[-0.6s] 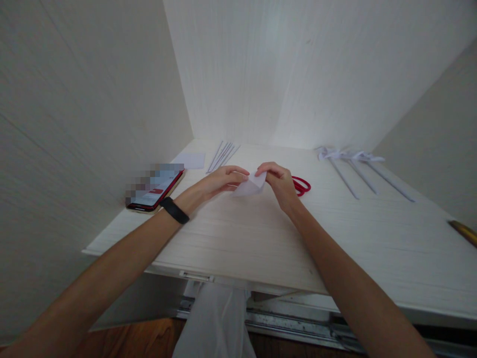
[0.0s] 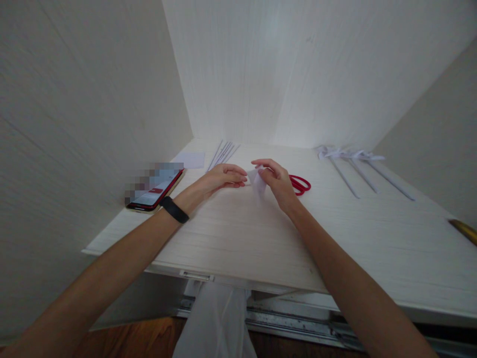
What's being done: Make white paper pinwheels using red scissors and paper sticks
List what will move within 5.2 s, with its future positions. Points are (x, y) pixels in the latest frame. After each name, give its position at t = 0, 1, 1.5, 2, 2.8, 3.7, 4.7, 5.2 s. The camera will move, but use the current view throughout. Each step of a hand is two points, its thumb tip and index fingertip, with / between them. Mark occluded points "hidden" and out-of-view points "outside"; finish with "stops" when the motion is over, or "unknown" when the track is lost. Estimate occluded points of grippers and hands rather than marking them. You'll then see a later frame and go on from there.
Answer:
white paper square: (256, 183) (253, 185) (242, 170) (242, 169) (242, 171) (237, 177) (235, 183) (241, 173)
left hand: (248, 181)/(248, 177) (253, 188)/(251, 188) (244, 170)/(240, 170) (245, 168)/(238, 170) (245, 169)/(240, 173) (239, 162)/(235, 164) (233, 160)/(231, 162) (239, 165)/(236, 164)
right hand: (259, 171)/(253, 164) (256, 170)/(258, 161) (253, 170)/(256, 175) (255, 171)/(257, 176) (254, 174)/(256, 178) (252, 178)/(253, 182) (250, 183)/(250, 185) (254, 174)/(256, 179)

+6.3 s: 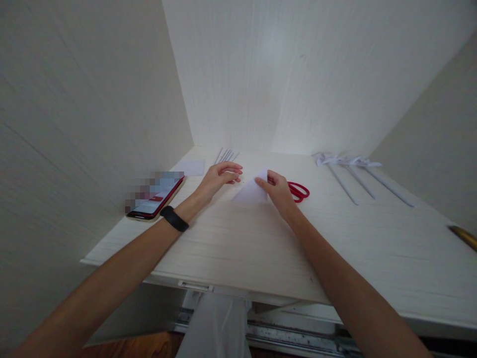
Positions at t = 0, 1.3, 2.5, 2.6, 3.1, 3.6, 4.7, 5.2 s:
white paper square: (253, 190) (251, 193) (257, 189) (258, 188) (276, 178) (253, 192) (265, 182) (254, 191)
left hand: (241, 175)/(242, 170) (249, 186)/(246, 187) (247, 186)/(244, 186) (247, 186)/(244, 186) (244, 184)/(243, 185) (250, 186)/(248, 185) (246, 182)/(245, 182) (246, 178)/(245, 178)
right hand: (256, 179)/(258, 182) (253, 182)/(257, 185) (257, 176)/(259, 177) (258, 175)/(260, 177) (276, 166)/(277, 169) (253, 179)/(255, 182) (267, 169)/(270, 170) (254, 178)/(256, 180)

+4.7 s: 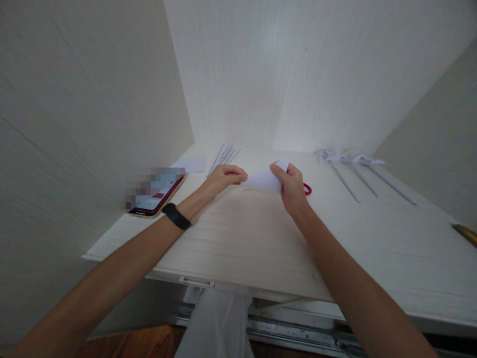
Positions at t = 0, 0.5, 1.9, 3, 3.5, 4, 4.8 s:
white paper square: (267, 179) (255, 188) (264, 182) (258, 186) (258, 186) (257, 182) (252, 172)
right hand: (269, 166)/(271, 167) (256, 175)/(258, 177) (265, 168)/(268, 170) (251, 180)/(254, 179) (258, 175)/(260, 177) (274, 162)/(274, 167) (258, 174)/(257, 180)

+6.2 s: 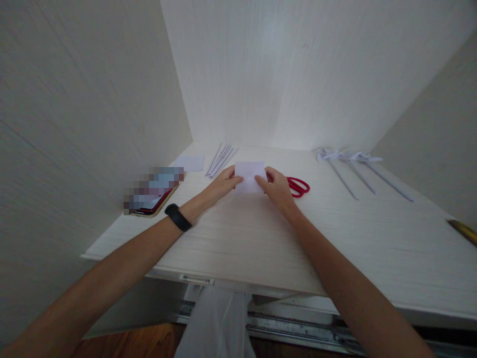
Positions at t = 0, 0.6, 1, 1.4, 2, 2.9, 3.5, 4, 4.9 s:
left hand: (246, 179)/(249, 173) (246, 176)/(247, 172) (244, 175)/(247, 171) (232, 158)/(243, 164) (245, 185)/(244, 163) (249, 184)/(247, 182) (248, 184)/(249, 181) (246, 180)/(248, 181) (243, 174)/(243, 174)
right hand: (257, 177)/(261, 180) (255, 177)/(255, 169) (254, 182)/(244, 175) (259, 183)/(244, 174) (255, 172)/(251, 172) (254, 176)/(256, 178) stops

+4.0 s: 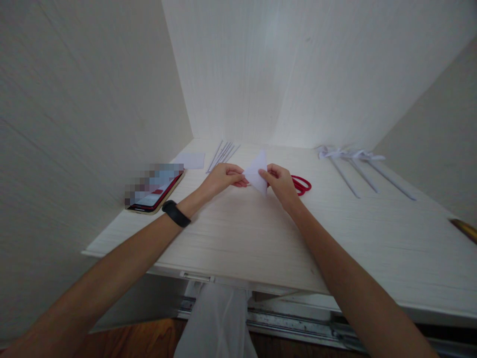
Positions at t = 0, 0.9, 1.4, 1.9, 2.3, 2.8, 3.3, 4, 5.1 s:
white paper square: (256, 173) (253, 171) (251, 168) (249, 164) (249, 164) (252, 171) (253, 170) (253, 167) (250, 170)
left hand: (247, 178)/(249, 179) (244, 171)/(244, 172) (244, 168)/(241, 168) (239, 165)/(238, 164) (245, 170)/(244, 169) (249, 169)/(244, 169) (254, 185)/(254, 180) (253, 178)/(250, 179) (253, 178)/(248, 175)
right hand: (259, 171)/(263, 176) (257, 171)/(260, 176) (256, 171)/(259, 177) (255, 173)/(258, 178) (255, 173)/(259, 178) (251, 176)/(253, 176) (255, 170)/(257, 172) (253, 172)/(257, 175) (250, 177)/(252, 178)

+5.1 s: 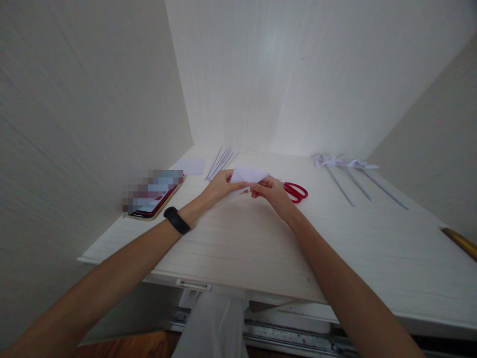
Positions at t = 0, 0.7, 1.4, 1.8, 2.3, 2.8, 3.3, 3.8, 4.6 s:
white paper square: (249, 177) (248, 177) (246, 177) (249, 180) (251, 178) (252, 180) (247, 181) (247, 186) (249, 188)
left hand: (251, 185)/(247, 182) (251, 189)/(248, 178) (251, 186)/(249, 174) (251, 190)/(248, 176) (243, 176)/(246, 170) (250, 184)/(252, 175) (247, 177)/(247, 173) (247, 180)/(249, 176) (247, 180)/(249, 182)
right hand: (249, 184)/(250, 185) (263, 173)/(267, 179) (258, 180)/(259, 183) (255, 179)/(256, 184) (254, 183)/(252, 178) (251, 185)/(251, 180) (247, 188)/(243, 182) (249, 184)/(244, 175) (250, 183)/(251, 180)

